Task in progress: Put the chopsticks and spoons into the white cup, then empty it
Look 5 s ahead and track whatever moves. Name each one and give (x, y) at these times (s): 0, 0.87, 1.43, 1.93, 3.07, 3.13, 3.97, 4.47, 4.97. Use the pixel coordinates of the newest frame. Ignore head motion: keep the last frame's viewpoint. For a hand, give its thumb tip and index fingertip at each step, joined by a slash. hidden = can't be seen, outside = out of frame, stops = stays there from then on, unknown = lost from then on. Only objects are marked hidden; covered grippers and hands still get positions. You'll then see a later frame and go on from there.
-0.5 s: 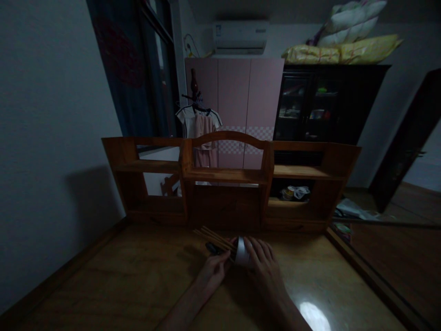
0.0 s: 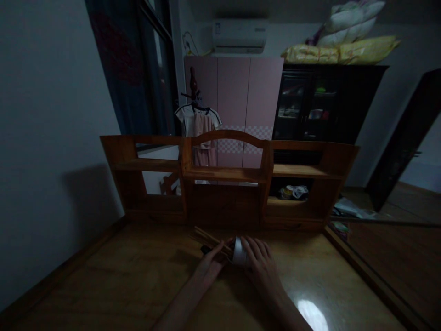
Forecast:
white cup: (242, 252) (243, 250) (245, 249) (246, 249) (250, 245) stops
right hand: (253, 261)/(243, 239) (252, 258)/(243, 238) (254, 254)/(244, 237) (254, 253)/(244, 237) (263, 256)/(252, 233) (263, 257)/(252, 233) (262, 256)/(252, 234) stops

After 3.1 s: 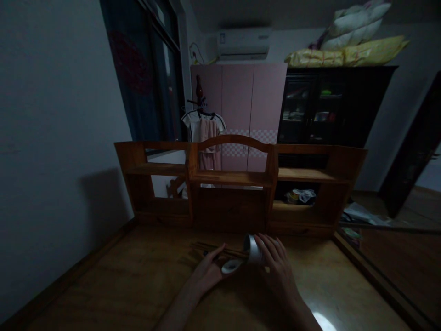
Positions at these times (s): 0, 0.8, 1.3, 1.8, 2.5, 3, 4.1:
white cup: (256, 250) (255, 251) (255, 249) (255, 252) (252, 252) (252, 253) (249, 257)
bunch of wooden chopsticks and spoons: (225, 256) (222, 257) (220, 251) (219, 247) (205, 245) hidden (217, 246)
left hand: (225, 245)/(234, 249) (225, 246)/(232, 252) (225, 250)/(225, 244) (218, 245)/(218, 241) (205, 240)/(205, 237) unknown
right hand: (269, 262)/(258, 238) (268, 261)/(257, 238) (268, 263)/(257, 238) (266, 264)/(257, 239) (264, 265)/(256, 239) (263, 266)/(256, 240) (261, 270)/(253, 242)

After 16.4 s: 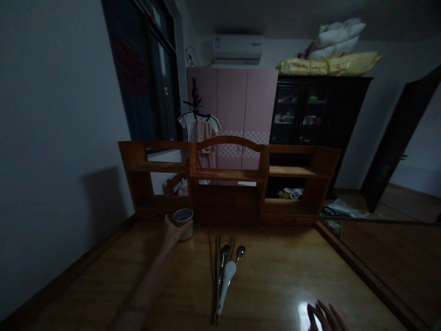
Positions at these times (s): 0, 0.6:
white cup: (183, 224) (247, 288)
left hand: (190, 220)/(171, 213) (243, 293)/(243, 258)

